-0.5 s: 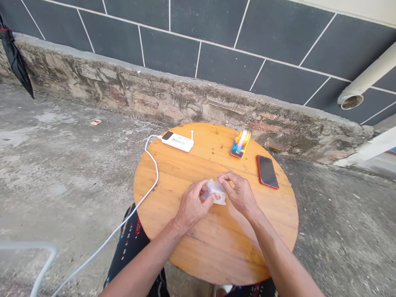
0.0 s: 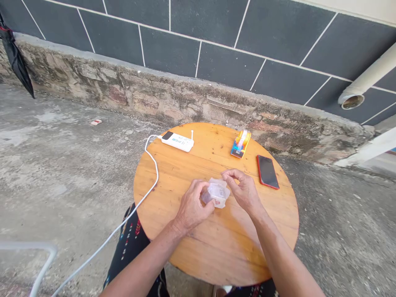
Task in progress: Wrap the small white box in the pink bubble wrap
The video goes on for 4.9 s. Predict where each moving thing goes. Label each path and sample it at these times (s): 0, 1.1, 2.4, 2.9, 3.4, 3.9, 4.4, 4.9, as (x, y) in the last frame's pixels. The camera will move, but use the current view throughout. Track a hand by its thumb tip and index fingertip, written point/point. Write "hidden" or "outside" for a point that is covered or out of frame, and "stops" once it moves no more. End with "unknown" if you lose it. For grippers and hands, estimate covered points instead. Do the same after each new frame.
small white box with red logo: (213, 195) (216, 202) (213, 207) (217, 202) (221, 197) stops
pink bubble wrap sheet: (217, 193) (219, 193) (220, 196) (221, 196) (222, 195) (220, 197) (223, 194) (223, 188)
left hand: (212, 201)/(211, 186) (213, 208)/(213, 197) (226, 214)/(218, 198) unknown
right hand: (226, 175)/(223, 178) (228, 158)/(227, 163) unknown

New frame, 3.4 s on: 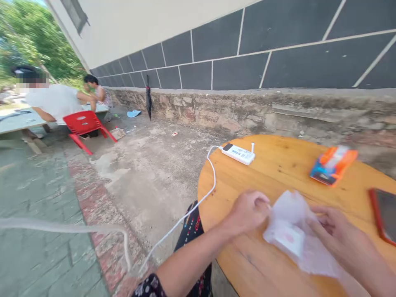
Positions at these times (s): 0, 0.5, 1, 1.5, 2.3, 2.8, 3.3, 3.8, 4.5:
pink bubble wrap sheet: (297, 231) (293, 233) (298, 229) (298, 222) (297, 221) (296, 220) (292, 215) stops
left hand: (270, 209)/(272, 206) (283, 200)/(282, 202) (279, 194)/(279, 201) (276, 189)/(275, 194) (280, 200)/(271, 204) (269, 199)/(266, 201) (262, 192)/(259, 194) (260, 192)/(259, 196) (279, 201)/(273, 203)

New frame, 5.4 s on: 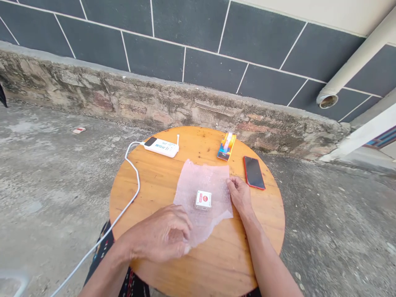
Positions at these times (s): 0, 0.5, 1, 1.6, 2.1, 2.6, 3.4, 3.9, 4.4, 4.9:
small white box with red logo: (203, 200) (203, 200) (203, 200) (236, 195) (251, 209) stops
pink bubble wrap sheet: (202, 198) (203, 204) stops
left hand: (185, 248)/(190, 247) (201, 253)/(205, 258) (200, 248)/(205, 254) (200, 249)/(205, 257) (199, 251)/(204, 257) (185, 229)/(192, 227) (187, 220)/(194, 217) (194, 217)/(200, 201) stops
right hand: (228, 180)/(228, 185) (229, 180)/(227, 185) (221, 188)/(221, 183) (237, 200)/(237, 184) (249, 212)/(245, 202) (215, 236)/(209, 226) (216, 236)/(210, 226) (217, 238)/(211, 226) (217, 224)/(211, 213) (216, 204)/(213, 192)

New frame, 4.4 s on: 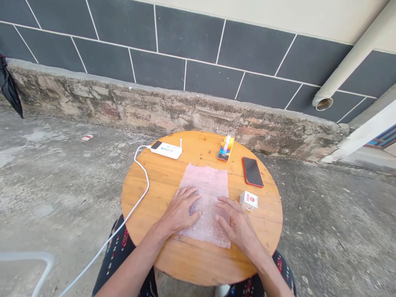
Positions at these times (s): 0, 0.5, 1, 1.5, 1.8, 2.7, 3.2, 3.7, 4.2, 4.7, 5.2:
right hand: (218, 217)/(213, 207) (218, 200)/(215, 190) (204, 197)/(200, 189) (204, 197)/(204, 188) (209, 194)/(209, 184) (206, 197)/(209, 188) (206, 197)/(205, 187) (209, 195)/(205, 186) stops

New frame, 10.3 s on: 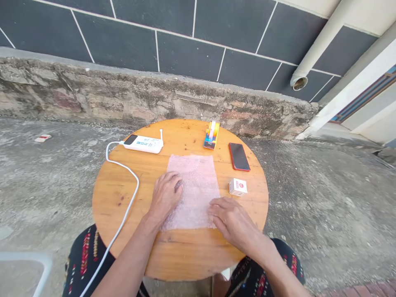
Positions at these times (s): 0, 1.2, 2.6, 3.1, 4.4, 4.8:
small white box with red logo: (238, 187) (238, 187) (239, 188) (220, 187) hidden (193, 186)
left hand: (181, 185)/(184, 181) (175, 209)/(187, 182) (176, 196)/(183, 178) (174, 189)/(181, 175) stops
right hand: (215, 215)/(210, 218) (196, 185)/(193, 176) (233, 185)/(231, 171) (224, 195)/(221, 178) unknown

